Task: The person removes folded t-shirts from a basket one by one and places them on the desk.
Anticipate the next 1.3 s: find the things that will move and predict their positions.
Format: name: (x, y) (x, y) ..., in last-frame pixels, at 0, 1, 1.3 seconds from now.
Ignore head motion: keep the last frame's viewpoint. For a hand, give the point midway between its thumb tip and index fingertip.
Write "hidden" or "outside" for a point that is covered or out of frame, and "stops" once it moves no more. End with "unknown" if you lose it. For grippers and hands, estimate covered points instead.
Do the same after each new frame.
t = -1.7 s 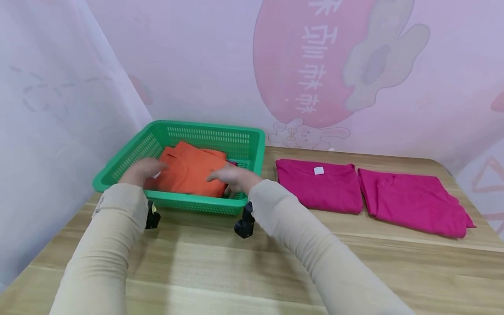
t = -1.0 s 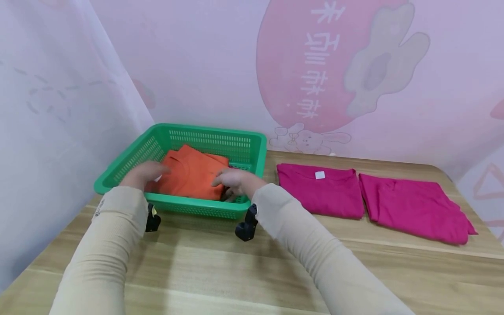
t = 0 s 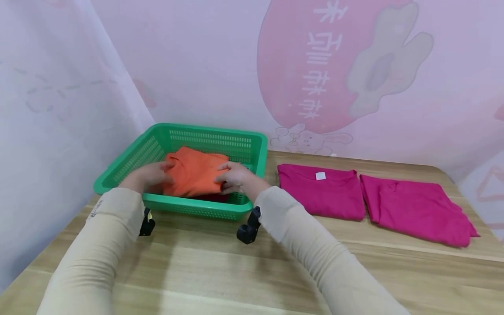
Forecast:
left hand: (167, 171) (168, 166) (167, 160)

